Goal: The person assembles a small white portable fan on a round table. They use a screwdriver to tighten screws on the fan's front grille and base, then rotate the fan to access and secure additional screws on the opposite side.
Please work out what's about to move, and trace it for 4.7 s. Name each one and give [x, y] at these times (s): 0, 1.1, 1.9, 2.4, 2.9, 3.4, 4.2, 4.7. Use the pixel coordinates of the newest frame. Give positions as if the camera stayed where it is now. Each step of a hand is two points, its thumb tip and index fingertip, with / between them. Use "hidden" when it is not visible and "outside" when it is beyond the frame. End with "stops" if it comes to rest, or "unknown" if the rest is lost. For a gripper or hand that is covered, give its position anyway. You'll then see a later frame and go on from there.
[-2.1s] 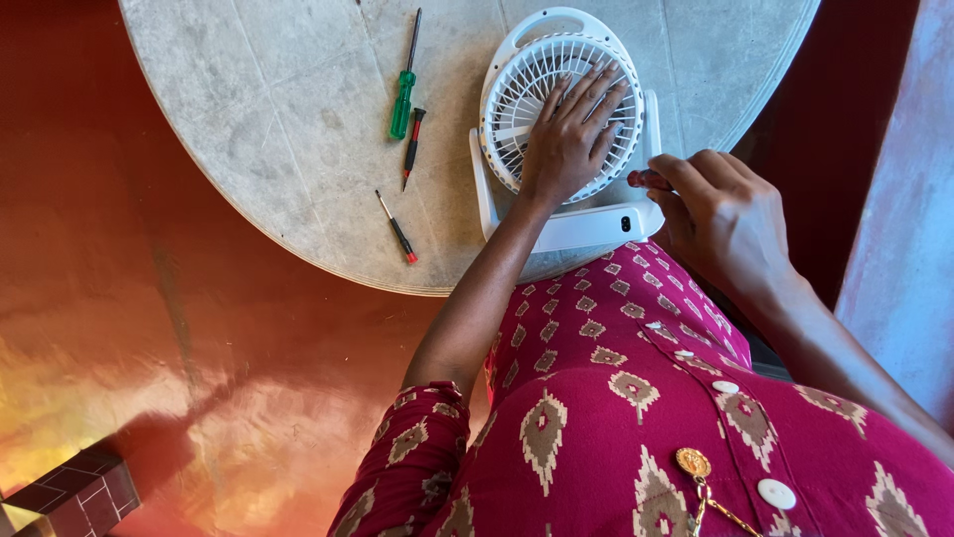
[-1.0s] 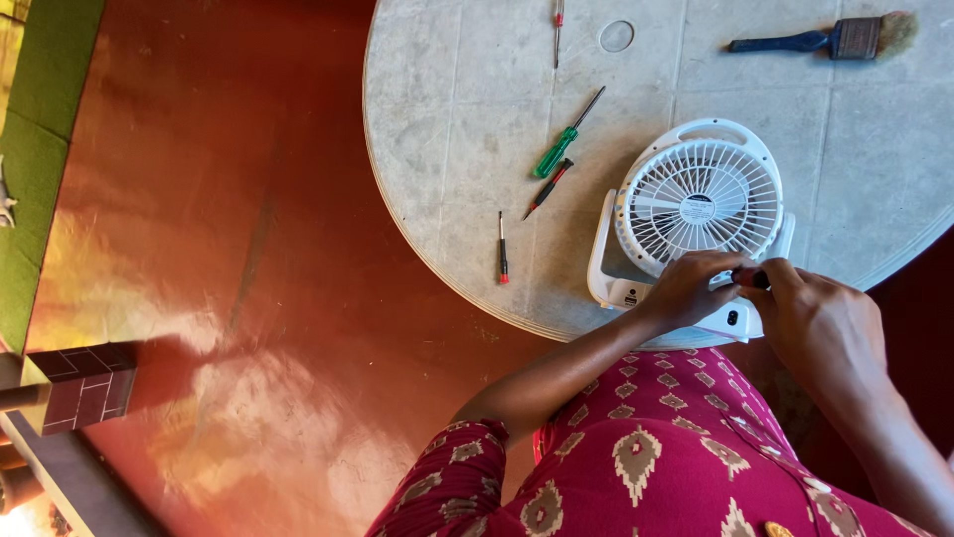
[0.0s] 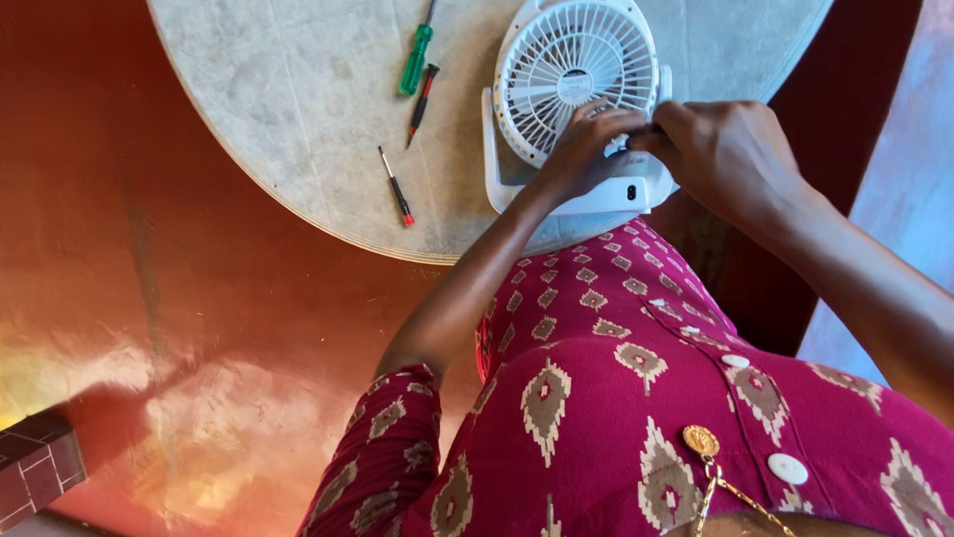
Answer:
large red screwdriver with black grip: [644, 136] [652, 130] [667, 140] [651, 135] [646, 123] [626, 104] [633, 123] [629, 128]
left hand: [636, 157]/[647, 121] [643, 154]/[650, 129] [665, 153]/[665, 132] [660, 152]/[656, 134] [640, 148]/[648, 107] [635, 144]/[652, 106] [639, 154]/[653, 130] [634, 155]/[639, 143]
right hand: [638, 141]/[660, 132] [645, 140]/[667, 126] [671, 154]/[724, 157] [647, 155]/[676, 121] [632, 148]/[671, 120] [622, 113]/[657, 105] [627, 148]/[632, 116] [617, 146]/[619, 109]

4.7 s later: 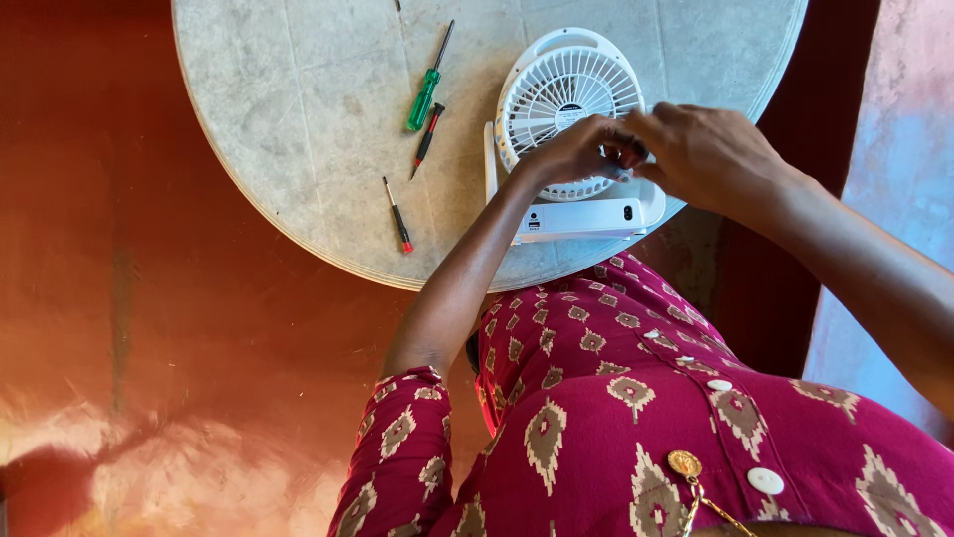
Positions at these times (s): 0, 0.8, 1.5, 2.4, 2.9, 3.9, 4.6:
small white portable fan: [571, 133] [561, 134] [572, 133] [581, 128] [593, 127] [553, 130] [588, 111]
large red screwdriver with black grip: [629, 152] [618, 147] [620, 148] [632, 147] [656, 141] [807, 88] [774, 84]
left hand: [628, 182]/[633, 172] [617, 182]/[620, 165] [623, 179]/[630, 155] [637, 170]/[643, 154] [565, 162]/[546, 129] [494, 170]/[478, 157] [621, 215]/[613, 214]
right hand: [619, 168]/[619, 136] [617, 155]/[641, 149] [628, 156]/[661, 146] [640, 167]/[628, 138] [644, 151]/[656, 131] [859, 109]/[837, 108] [819, 105]/[823, 82]

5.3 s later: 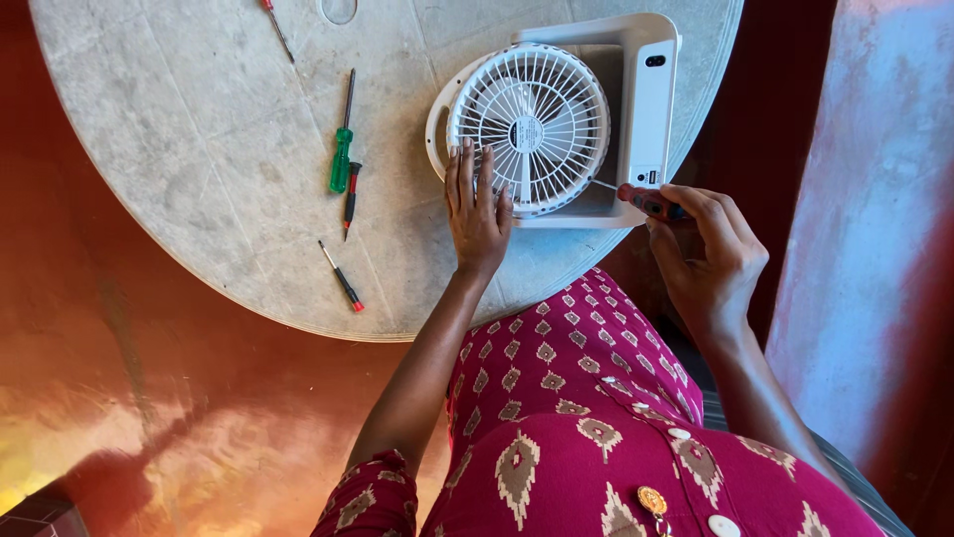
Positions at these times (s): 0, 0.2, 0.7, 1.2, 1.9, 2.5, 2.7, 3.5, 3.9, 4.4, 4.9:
small white portable fan: [547, 131] [547, 133] [548, 130] [529, 134] [553, 124] [550, 128] [557, 129] [557, 131] [560, 124] [562, 125] [561, 115]
large red screwdriver with black grip: [638, 198] [629, 193] [598, 182] [569, 201] [595, 196] [603, 182] [594, 197] [596, 194] [591, 188] [595, 183] [587, 188]
left hand: [504, 187]/[487, 149] [504, 187]/[486, 149] [503, 188]/[486, 151] [581, 196]/[561, 173] [613, 192]/[591, 171] [607, 190]/[597, 173] [606, 192]/[598, 176] [612, 198]/[593, 180] [606, 191]/[601, 171] [612, 189]/[597, 176] [608, 185]/[595, 168]
right hand: [657, 219]/[669, 189] [641, 209]/[646, 177] [577, 188]/[626, 194] [569, 225]/[570, 186] [578, 204]/[616, 206] [596, 199]/[647, 203] [592, 212]/[625, 201] [591, 205]/[650, 206] [588, 200]/[642, 202] [591, 193]/[646, 193] [581, 195]/[632, 191]

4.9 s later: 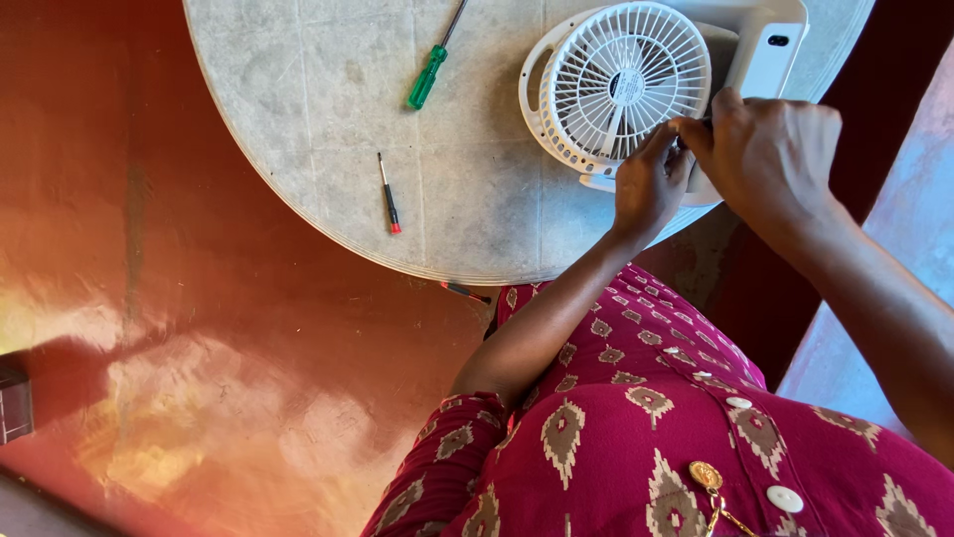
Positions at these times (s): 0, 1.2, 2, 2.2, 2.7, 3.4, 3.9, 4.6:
large red screwdriver with black grip: [692, 131] [696, 141] [678, 125] [693, 133] [693, 136] [690, 115] [684, 107] [672, 98]
left hand: [695, 148]/[687, 128] [690, 154]/[691, 126] [682, 138]/[677, 116] [690, 145]/[693, 122] [693, 152]/[697, 123] [587, 91]/[593, 82] [591, 102]/[597, 92] [677, 122]/[700, 62]
right hand: [685, 136]/[736, 139] [680, 148]/[723, 142] [675, 123]/[720, 126] [691, 142]/[699, 120] [697, 154]/[699, 126] [688, 127]/[702, 109] [675, 122]/[699, 96] [674, 97]/[701, 106]

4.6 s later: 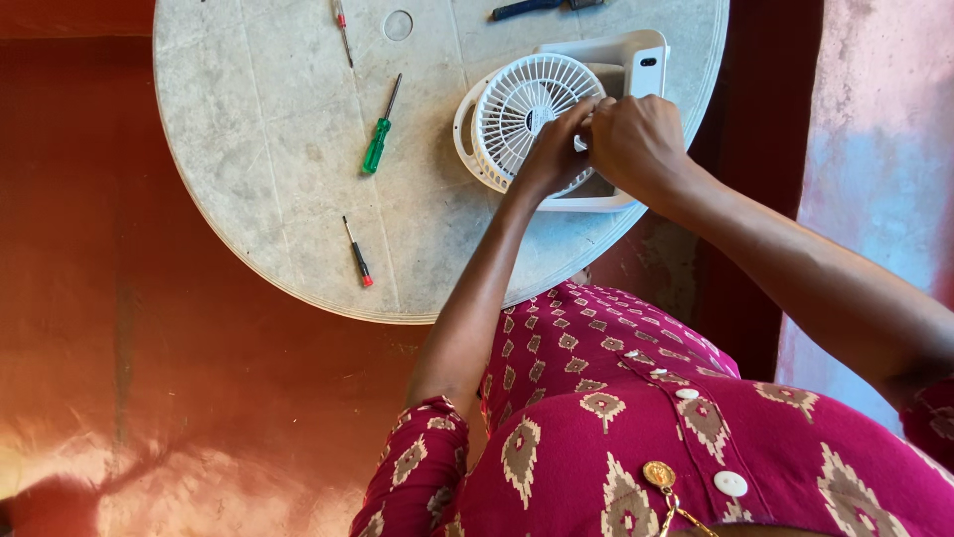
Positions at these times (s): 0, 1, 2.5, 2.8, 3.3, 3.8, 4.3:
small white portable fan: [559, 122] [563, 137] [567, 136] [567, 136] [573, 142] [566, 133] [558, 133]
large red screwdriver with black grip: [590, 131] [636, 144] [588, 190] [580, 186] [582, 192] [584, 185] [571, 182]
left hand: [602, 150]/[609, 97] [550, 220]/[549, 150] [588, 204]/[584, 183] [584, 198]/[583, 174] [590, 200]/[585, 177] [586, 193]/[591, 178] [575, 203]/[576, 185]
right hand: [591, 130]/[617, 133] [660, 145]/[668, 115] [572, 204]/[605, 185] [599, 185]/[581, 173] [592, 203]/[570, 179] [577, 204]/[590, 174] [563, 189]/[603, 182]

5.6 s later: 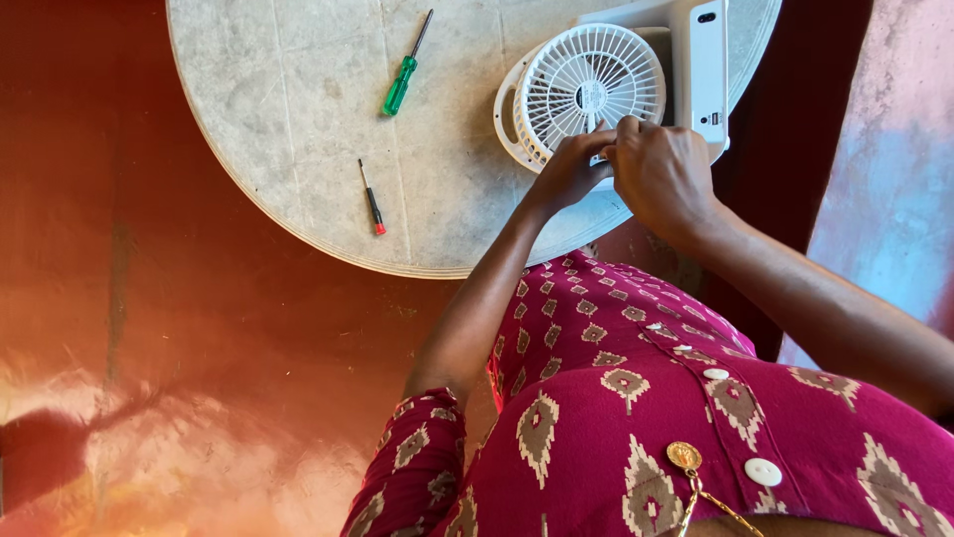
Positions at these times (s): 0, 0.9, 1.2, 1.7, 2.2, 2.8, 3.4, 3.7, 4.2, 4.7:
small white portable fan: [610, 92] [604, 96] [605, 93] [611, 93] [634, 94] [626, 105] [629, 108] [629, 105] [628, 114] [664, 88]
large red screwdriver with black grip: [611, 149] [615, 144] [611, 151] [654, 136] [693, 159] [684, 180] [647, 181] [645, 173] [686, 148] [776, 166]
left hand: [622, 171]/[631, 155] [616, 172]/[627, 163] [617, 171]/[621, 167] [573, 149]/[582, 118] [581, 184]/[576, 141] [608, 196]/[587, 165] [610, 199]/[591, 168] [611, 202]/[591, 170] [523, 175]/[503, 175] [550, 105]/[554, 114]
right hand: [607, 148]/[634, 150] [606, 138]/[650, 163] [608, 165]/[609, 132] [634, 138]/[688, 141] [714, 176]/[728, 154] [694, 195]/[697, 165] [642, 193]/[655, 179] [626, 180]/[677, 191] [708, 146]/[711, 126] [779, 128]/[776, 115]

